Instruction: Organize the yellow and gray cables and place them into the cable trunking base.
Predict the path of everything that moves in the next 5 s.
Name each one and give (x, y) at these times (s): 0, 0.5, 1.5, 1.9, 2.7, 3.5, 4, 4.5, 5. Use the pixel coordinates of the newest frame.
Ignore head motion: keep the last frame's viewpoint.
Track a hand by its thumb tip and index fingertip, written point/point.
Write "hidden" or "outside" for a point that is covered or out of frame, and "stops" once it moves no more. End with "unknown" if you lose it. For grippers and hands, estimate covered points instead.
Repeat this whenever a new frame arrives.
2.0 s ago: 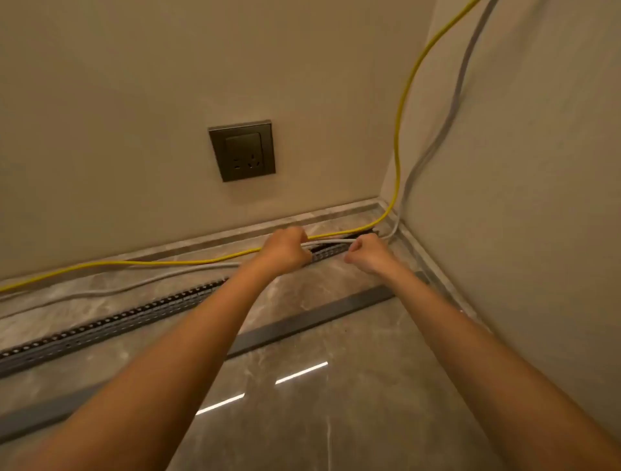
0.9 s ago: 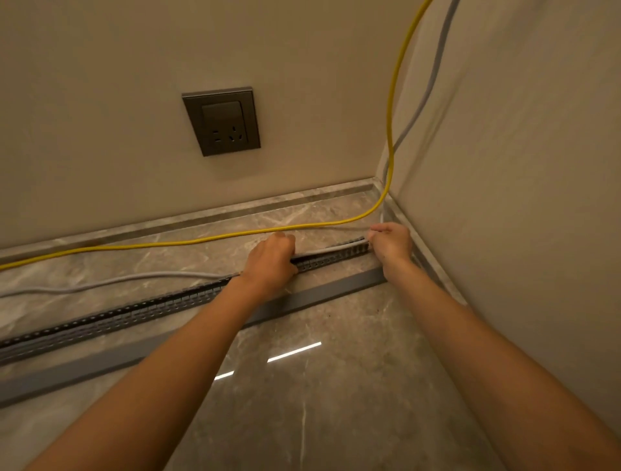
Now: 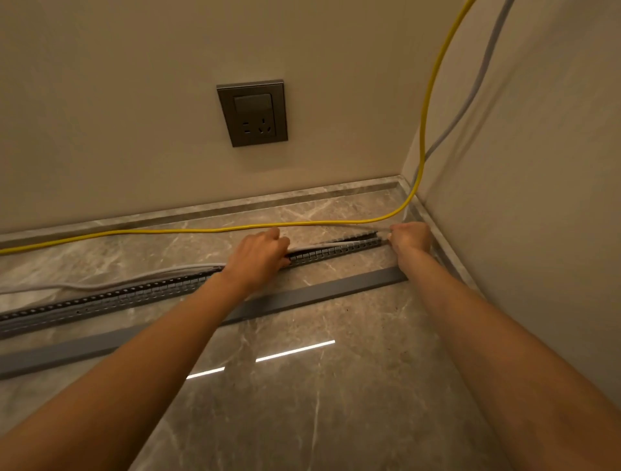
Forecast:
yellow cable: (320, 222) (320, 222) (340, 232) (331, 244) (320, 251) (321, 256) (323, 260) (340, 263) (333, 282)
gray cable: (325, 246) (242, 265) (218, 274) stops
left hand: (288, 255)/(277, 247) (299, 254)/(303, 243) (301, 239)/(292, 234) (288, 270)/(275, 269) (287, 258)/(286, 252) (275, 275)/(279, 271) (286, 264)/(290, 256) (298, 265)/(303, 256) (286, 267)/(276, 248)
right hand: (393, 229)/(394, 231) (378, 236)/(386, 230) (392, 216)/(389, 219) (389, 221)/(391, 226) (387, 222)/(387, 227) (389, 229)/(393, 230) (392, 230)/(409, 218) (393, 235)/(408, 223) (383, 230)/(394, 218)

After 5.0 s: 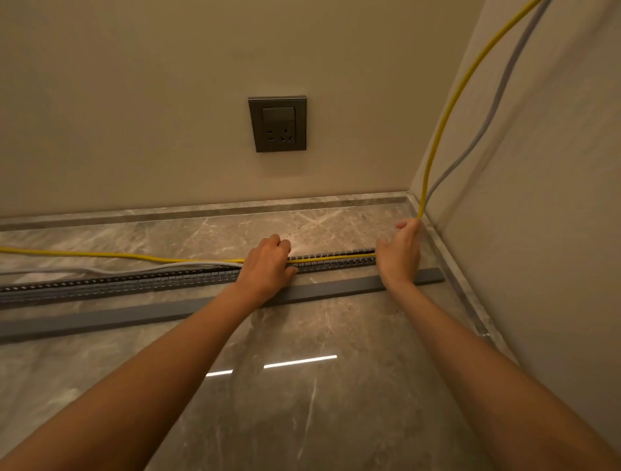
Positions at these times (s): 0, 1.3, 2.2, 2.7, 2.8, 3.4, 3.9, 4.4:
yellow cable: (335, 257) (225, 261) (231, 265) (240, 267) (247, 266) (191, 273) (244, 268) (269, 264)
gray cable: (223, 264) (219, 268) (107, 279) stops
left hand: (295, 264)/(287, 246) (185, 294)/(183, 287) (211, 271)/(201, 258) (204, 263)/(208, 262) (216, 262)/(217, 262) (260, 264)/(266, 257) (296, 260)/(299, 255) (323, 253)/(325, 248)
right hand: (388, 237)/(399, 227) (239, 270)/(238, 252) (252, 260)/(252, 259) (266, 259)/(262, 260) (275, 263)/(270, 262) (320, 264)/(312, 255) (351, 257)/(340, 250) (394, 251)/(390, 250)

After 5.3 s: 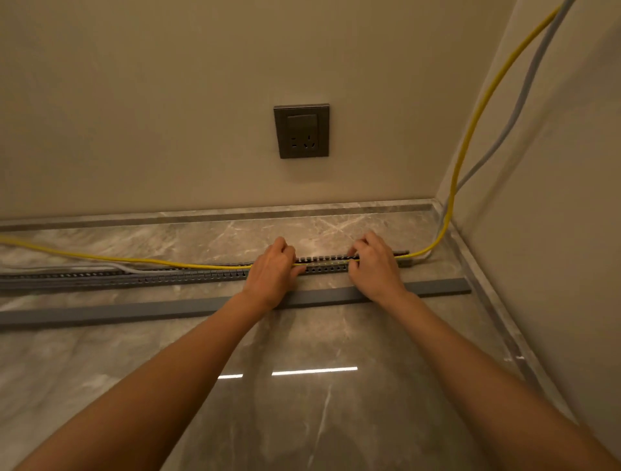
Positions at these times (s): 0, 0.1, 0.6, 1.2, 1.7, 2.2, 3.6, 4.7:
yellow cable: (320, 263) (294, 264) (173, 265) (133, 260) (136, 262) (136, 262) (75, 269) (61, 266)
gray cable: (141, 272) (141, 272) (168, 268) (145, 268) (144, 270) (146, 273) (166, 272) (74, 269)
left hand: (302, 262)/(290, 256) (273, 265)/(260, 259) (150, 269)/(144, 264) (121, 276)/(95, 261) (110, 270)/(102, 265) (90, 310)/(86, 293) (112, 268)/(123, 262) (46, 271)/(43, 260)
right hand: (356, 258)/(351, 254) (326, 257)/(322, 253) (186, 273)/(187, 252) (152, 272)/(162, 262) (148, 270)/(159, 259) (150, 269)/(157, 259) (171, 271)/(170, 264) (65, 272)/(71, 258)

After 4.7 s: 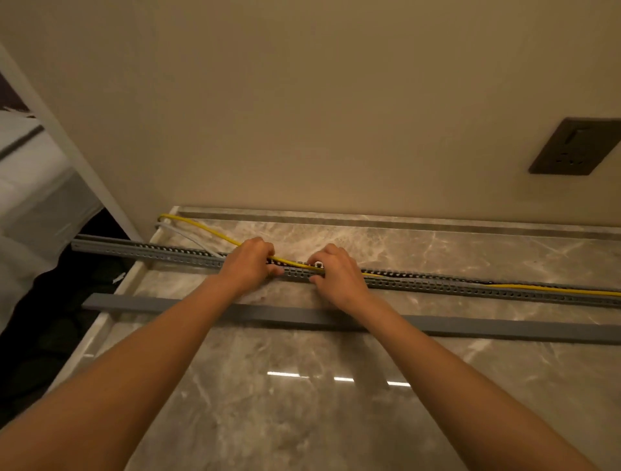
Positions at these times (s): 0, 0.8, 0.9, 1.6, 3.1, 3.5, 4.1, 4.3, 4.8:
yellow cable: (296, 264) (253, 260) (333, 268) (227, 251) (213, 246) (215, 245) (209, 245) (215, 245) (220, 247)
gray cable: (286, 265) (259, 266) (260, 265) (217, 251) (165, 237) (163, 226) (156, 235) (162, 239) (254, 256)
slotted gray trunking base: (398, 283) (363, 279) (364, 277) (360, 275) (274, 259) (275, 260) (261, 259) (270, 260) (277, 261)
left hand: (282, 267)/(270, 254) (242, 260)/(229, 245) (230, 279)/(219, 263) (198, 230)/(204, 229) (151, 221)/(132, 240) (132, 198)/(119, 213) (120, 225)/(105, 226) (133, 235)/(124, 230) (148, 235)/(164, 228)
right hand: (311, 271)/(308, 256) (276, 263)/(273, 262) (275, 262)/(272, 260) (244, 259)/(245, 249) (168, 228)/(171, 236) (175, 226)/(177, 235) (172, 239)/(156, 236) (173, 242)/(161, 242) (169, 243)/(168, 228)

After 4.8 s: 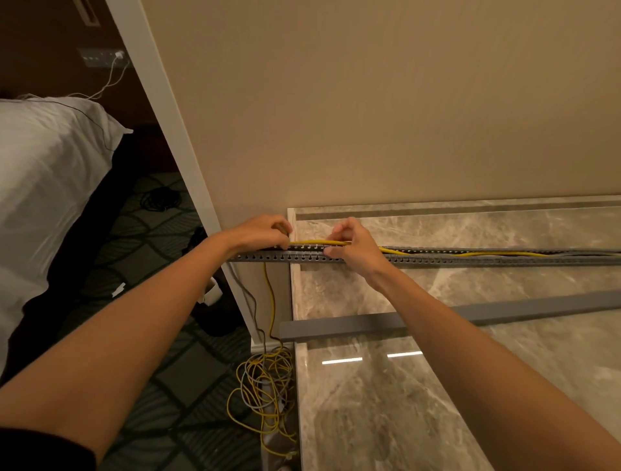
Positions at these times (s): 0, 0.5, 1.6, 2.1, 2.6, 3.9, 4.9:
yellow cable: (393, 252) (387, 254) (390, 254) (427, 254) (499, 254) outside outside
gray cable: (427, 256) (427, 256) (427, 256) (427, 256) (427, 256) (427, 256) (593, 243)
slotted gray trunking base: (475, 260) (472, 260) (475, 260) (491, 258) (492, 260) (551, 256) (562, 250)
left hand: (293, 246)/(295, 235) (275, 227)/(265, 248) (273, 245)/(272, 241) (296, 247)/(302, 242) (487, 260)/(488, 249) outside outside
right hand: (323, 253)/(332, 237) (315, 247)/(315, 239) (319, 244)/(315, 246) (372, 246)/(356, 237) (537, 263)/(523, 247) outside outside

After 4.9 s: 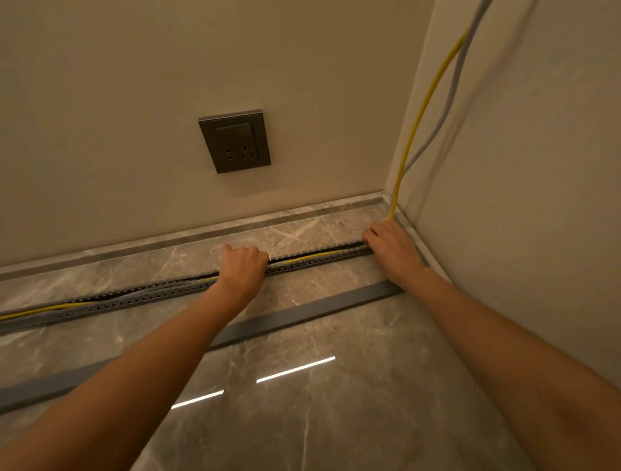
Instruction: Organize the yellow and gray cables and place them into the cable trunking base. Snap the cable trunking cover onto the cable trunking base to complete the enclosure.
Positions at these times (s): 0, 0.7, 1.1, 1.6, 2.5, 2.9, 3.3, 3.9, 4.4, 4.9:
yellow cable: (320, 255) (334, 252) (335, 252) (414, 188) stops
gray cable: (175, 285) (405, 193) (406, 196) (401, 200) stops
slotted gray trunking base: (180, 290) (190, 288) (190, 289) (193, 281) (193, 281) (193, 281) (214, 274) (215, 279) (218, 281) (206, 282)
smooth gray trunking cover: (238, 331) (238, 331) (238, 331) (157, 363) (179, 292) (200, 280) (208, 281) (217, 289) (222, 289) (200, 294)
left hand: (253, 261)/(256, 258) (258, 265)/(262, 261) (258, 266)/(264, 257) (326, 314)/(316, 289) (301, 263)/(303, 247) (324, 255)/(327, 242) (326, 248)/(328, 241) (337, 261)/(334, 246) (338, 259)/(335, 254) (315, 277)/(309, 260)
right hand: (375, 253)/(374, 254) (398, 230)/(395, 230) (402, 237)/(392, 233) (378, 303)/(378, 284) (373, 252)/(377, 240) (368, 249)/(373, 237) (367, 257)/(368, 232) (368, 263)/(367, 249) (369, 262)/(369, 251) (350, 270)/(357, 253)

